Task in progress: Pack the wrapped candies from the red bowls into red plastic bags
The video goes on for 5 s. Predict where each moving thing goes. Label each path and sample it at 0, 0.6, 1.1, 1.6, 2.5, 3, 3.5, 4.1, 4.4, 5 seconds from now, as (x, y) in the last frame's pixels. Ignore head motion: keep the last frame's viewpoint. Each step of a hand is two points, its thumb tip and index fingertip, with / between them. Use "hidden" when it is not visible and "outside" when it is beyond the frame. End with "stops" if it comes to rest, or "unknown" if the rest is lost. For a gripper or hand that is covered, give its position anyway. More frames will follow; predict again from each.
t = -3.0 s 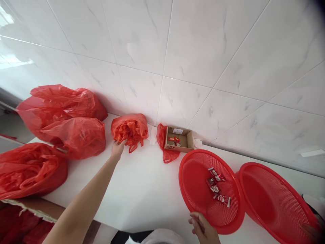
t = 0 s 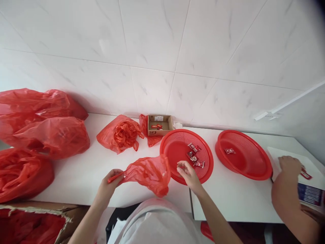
handful of red wrapped candies: (195, 160) (187, 159) (188, 160) (174, 170) (175, 174) (142, 184) (141, 181) (145, 178) (150, 176) hidden
handful of red wrapped candies: (193, 148) (193, 148) (193, 148) (193, 148) (193, 148) (193, 148) (190, 150) (188, 155) (182, 158) (159, 172)
left hand: (127, 174)/(124, 174) (124, 166)/(125, 168) (127, 169)/(128, 171) (132, 169)/(133, 169) (130, 178)/(133, 184) (128, 177)/(129, 170) (127, 177)/(126, 170) (131, 170)/(131, 165) (136, 168)/(137, 163) (129, 176)/(129, 170)
right hand: (179, 166)/(178, 164) (187, 164)/(188, 158) (184, 154)/(183, 154) (170, 159)/(165, 165) (173, 158)/(171, 160) (165, 160)/(164, 161) (190, 155)/(190, 146) (187, 153)/(186, 153) (185, 156)/(182, 154) (160, 173)/(157, 170)

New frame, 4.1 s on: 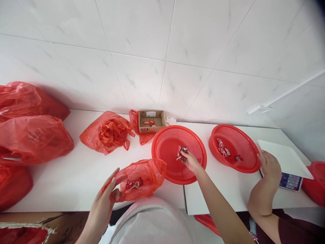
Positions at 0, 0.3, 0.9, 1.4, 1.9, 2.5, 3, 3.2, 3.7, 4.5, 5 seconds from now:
red plastic bag: (141, 179) (144, 177) (137, 185) (137, 185) (137, 187) (138, 190) (139, 190) (137, 190) (140, 187) (133, 199) (133, 196)
handful of red wrapped candies: (182, 153) (174, 159) (148, 177) (151, 177) (153, 177) (153, 174) (155, 174) (147, 181) hidden hidden hidden
left hand: (117, 177)/(119, 169) (122, 176)/(125, 167) (115, 185)/(117, 174) (116, 186)/(118, 175) (116, 186)/(118, 175) stops
right hand: (181, 151)/(180, 151) (177, 157)/(175, 155) (150, 177)/(148, 173) (153, 176)/(150, 173) (158, 174)/(153, 167) (152, 176)/(150, 170) (154, 177)/(150, 173) (145, 187)/(143, 181) (162, 180)/(163, 171) (170, 185)/(168, 175) (167, 186)/(165, 178)

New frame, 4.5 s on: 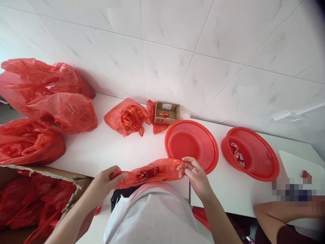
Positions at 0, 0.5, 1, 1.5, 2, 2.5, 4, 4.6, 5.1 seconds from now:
red plastic bag: (150, 174) (153, 170) (157, 166) (158, 174) (153, 171) (152, 162) (158, 184) (144, 173) (68, 210)
left hand: (130, 173)/(122, 181) (127, 167)/(125, 171) (156, 177)/(157, 156) (158, 161)/(161, 170) (149, 168)/(156, 169) (136, 166)/(140, 171) (147, 173)/(154, 169) (120, 178)/(129, 188) (40, 194)/(54, 198)
right hand: (185, 169)/(183, 161) (183, 168)/(181, 162) (168, 174)/(165, 174) (171, 170)/(165, 171) (160, 158)/(152, 155) (186, 147)/(184, 154) (177, 156)/(178, 164) (168, 149)/(168, 157) (156, 162)/(154, 161)

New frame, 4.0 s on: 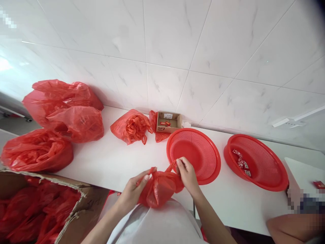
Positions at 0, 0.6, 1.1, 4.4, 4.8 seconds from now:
red plastic bag: (159, 187) (147, 175) (76, 212) hidden hidden
red plastic mesh bowl: (256, 162) (256, 162) (256, 162) (249, 135) (163, 137)
left hand: (149, 176)/(156, 173) (125, 179)/(133, 190) (55, 194)/(65, 200) (155, 160)/(154, 158) (143, 147)/(141, 146)
right hand: (178, 160)/(178, 168) (169, 153)/(169, 161) (157, 166)/(156, 166) (239, 161)/(244, 160) (184, 170)/(184, 165)

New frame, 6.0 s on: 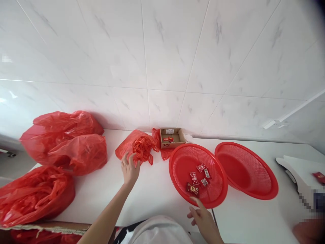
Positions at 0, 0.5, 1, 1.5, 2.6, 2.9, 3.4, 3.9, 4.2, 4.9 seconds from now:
bundle of red plastic bags: (136, 147) (134, 145) (141, 141) (140, 147) stops
red plastic bag: hidden (143, 155) (155, 151) (168, 168) (160, 199) (161, 201) (143, 197) (145, 193) (148, 196) (148, 194)
dark red and gold wrapped candy: (193, 189) (193, 189) (193, 189) hidden (188, 182) (171, 172) (163, 193) (163, 188) (163, 186) (160, 183)
left hand: (138, 161)/(136, 154) (137, 159)/(137, 146) (140, 154)/(139, 143) (141, 160)/(141, 148) (144, 193)/(141, 196) (145, 187)/(143, 192) (125, 177)/(126, 179) (125, 185)/(125, 183) (130, 203)/(133, 196) (140, 191)/(138, 178)
right hand: (189, 206)/(188, 198) (140, 160)/(139, 158) (165, 159)/(164, 159) (185, 172)/(185, 168) (187, 182)/(188, 176) (169, 172)/(167, 169) (162, 196)/(160, 194) (159, 190)/(157, 190) (162, 189)/(159, 189) (154, 192)/(157, 184)

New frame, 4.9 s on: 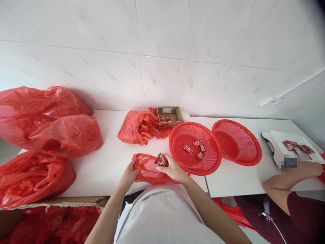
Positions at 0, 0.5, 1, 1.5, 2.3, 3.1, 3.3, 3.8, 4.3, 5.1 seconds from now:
red plastic bag: (150, 170) (150, 169) (156, 170) (162, 171) (161, 171) (159, 169) stops
dark red and gold wrapped candy: (162, 160) (171, 161) (162, 167) (163, 166) stops
red candy packet with white dots: (188, 148) (188, 148) (188, 148) (188, 149) (178, 150) (154, 166) (152, 168) (153, 167) (153, 167) hidden
red and white wrapped candy: (200, 156) (200, 156) (200, 156) (200, 156) (200, 156) (200, 156) (198, 155) (190, 152) (177, 149) (153, 166)
right hand: (157, 168)/(158, 161) (172, 154)/(160, 163) (161, 172)/(160, 163) (184, 153)/(184, 148) (183, 148)/(176, 147) (173, 156)/(171, 151) (191, 149)/(189, 144) (188, 150)/(187, 147) (179, 154)/(177, 145) unknown

